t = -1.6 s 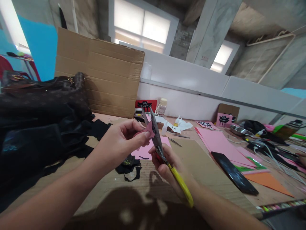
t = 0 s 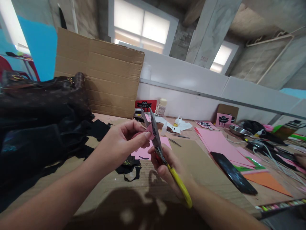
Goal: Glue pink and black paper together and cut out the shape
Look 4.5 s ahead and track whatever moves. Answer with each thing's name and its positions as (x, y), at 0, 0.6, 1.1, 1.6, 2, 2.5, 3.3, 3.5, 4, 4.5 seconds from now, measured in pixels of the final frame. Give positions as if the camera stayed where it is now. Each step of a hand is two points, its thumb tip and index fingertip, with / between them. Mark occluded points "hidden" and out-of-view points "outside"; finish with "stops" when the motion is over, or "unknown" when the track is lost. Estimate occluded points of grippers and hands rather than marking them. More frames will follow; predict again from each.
small pink and black paper piece: (149, 132) (149, 134) (147, 138) (146, 138) (145, 139) (146, 141) stops

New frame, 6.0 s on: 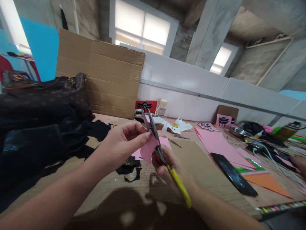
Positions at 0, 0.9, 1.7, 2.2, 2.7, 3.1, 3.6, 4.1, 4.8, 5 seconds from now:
small pink and black paper piece: (149, 146) (145, 139) (146, 139) (146, 139) (146, 139) (146, 135) (147, 134) (144, 138) (146, 140) (146, 140)
left hand: (153, 133)/(147, 139) (154, 130)/(149, 133) (155, 131)/(150, 134) (155, 131)/(150, 134) (154, 131)/(149, 134) (154, 130)/(152, 126) (153, 128)/(149, 131) (151, 128)/(148, 131) stops
right hand: (157, 170)/(151, 159) (157, 167)/(150, 155) (158, 167)/(150, 154) (158, 166)/(151, 154) (156, 166)/(151, 154) (159, 162)/(152, 150) (156, 166)/(150, 152) (157, 168)/(149, 153) stops

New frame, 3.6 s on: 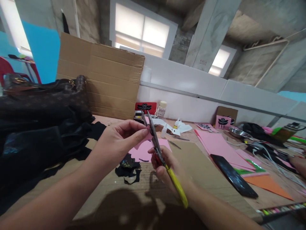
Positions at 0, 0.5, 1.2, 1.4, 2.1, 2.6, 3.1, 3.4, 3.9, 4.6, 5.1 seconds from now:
yellow-handled scissors: (158, 153) (158, 153) (159, 153) (159, 153) (159, 153) (159, 149) (164, 143) (159, 148) (158, 152) (159, 152) (161, 152)
small pink and black paper piece: (146, 136) (144, 140) (145, 142) (145, 142) (145, 142) (146, 138) (148, 144) (147, 140) (144, 141) (145, 144) (146, 142)
left hand: (153, 130)/(148, 133) (151, 130)/(147, 133) (152, 133)/(148, 135) (151, 132)/(147, 136) (150, 132)/(146, 135) (152, 129)/(150, 126) (154, 136)/(154, 137) (152, 132)/(149, 132) stops
right hand: (155, 168)/(149, 154) (156, 170)/(149, 155) (155, 169)/(149, 156) (154, 169)/(150, 157) (151, 169)/(150, 157) (150, 156)/(151, 147) (155, 150)/(155, 144) (160, 165)/(152, 154) (157, 169)/(152, 157) (155, 169)/(152, 155) (158, 167)/(152, 154)

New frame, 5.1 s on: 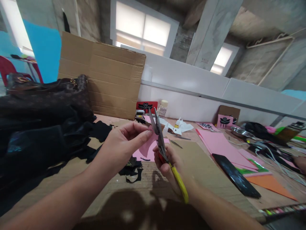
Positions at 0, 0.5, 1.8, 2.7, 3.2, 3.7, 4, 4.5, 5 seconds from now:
yellow-handled scissors: (163, 151) (167, 147) (180, 146) (162, 151) stops
small pink and black paper piece: (148, 141) (150, 135) (159, 144) (156, 142) (156, 143) (156, 143) (157, 143) (159, 144) (159, 145)
left hand: (154, 132)/(151, 133) (155, 131)/(155, 130) (160, 139)/(158, 139) (154, 131)/(148, 134) (152, 133)/(146, 135) (153, 133)/(147, 135) (153, 133)/(147, 137) (155, 133)/(148, 139) (156, 134)/(149, 140)
right hand: (161, 166)/(154, 153) (162, 158)/(157, 148) (163, 149)/(168, 141) (159, 165)/(153, 154) (160, 165)/(152, 155) (158, 165)/(152, 156) (158, 165)/(153, 155) (156, 167)/(152, 154) (156, 168)/(152, 154)

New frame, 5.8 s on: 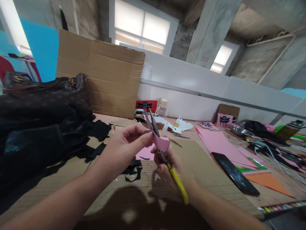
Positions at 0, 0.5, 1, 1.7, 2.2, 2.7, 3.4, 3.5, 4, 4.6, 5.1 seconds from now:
yellow-handled scissors: (162, 151) (167, 146) (160, 151) stops
small pink and black paper piece: (161, 142) (159, 139) (155, 140) (155, 140) (155, 140) (155, 136) (155, 140) (155, 140) stops
left hand: (156, 133)/(150, 141) (154, 131)/(152, 131) (150, 129)/(145, 133) (150, 130)/(147, 135) (151, 129)/(147, 135) (152, 127)/(150, 129) (151, 129)/(148, 133) (151, 129)/(148, 133) (151, 130)/(148, 133) (151, 130)/(144, 135) (152, 130)/(146, 134)
right hand: (154, 165)/(151, 154) (162, 153)/(155, 146) (156, 165)/(150, 154) (156, 166)/(150, 154) (152, 165)/(150, 154) (157, 164)/(150, 152) (155, 165)/(149, 152) (154, 165)/(150, 153) (154, 165)/(150, 153) (156, 167)/(149, 154) (155, 168)/(151, 155)

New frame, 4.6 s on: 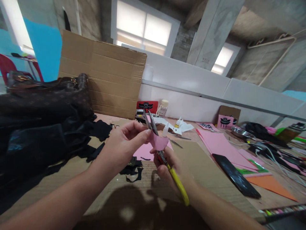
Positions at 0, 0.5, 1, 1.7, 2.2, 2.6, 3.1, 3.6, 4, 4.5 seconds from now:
yellow-handled scissors: (161, 152) (161, 152) (170, 144) (162, 148) (181, 147) (180, 147) (167, 148) (160, 150) stops
small pink and black paper piece: (158, 142) (158, 142) (161, 139) (151, 137) (156, 148) (158, 154) (149, 138) (146, 134) (146, 137) (147, 138)
left hand: (153, 130)/(146, 135) (154, 131)/(148, 135) (155, 130)/(155, 130) (152, 127)/(150, 123) (163, 145)/(161, 136) (165, 151)/(163, 151) (155, 134)/(153, 141) (151, 129)/(146, 137) stops
right hand: (158, 167)/(151, 154) (157, 168)/(152, 155) (166, 148)/(159, 146) (157, 160)/(154, 154) (162, 151)/(168, 142) (162, 149)/(167, 141) (162, 164)/(157, 150) (157, 171)/(152, 157) stops

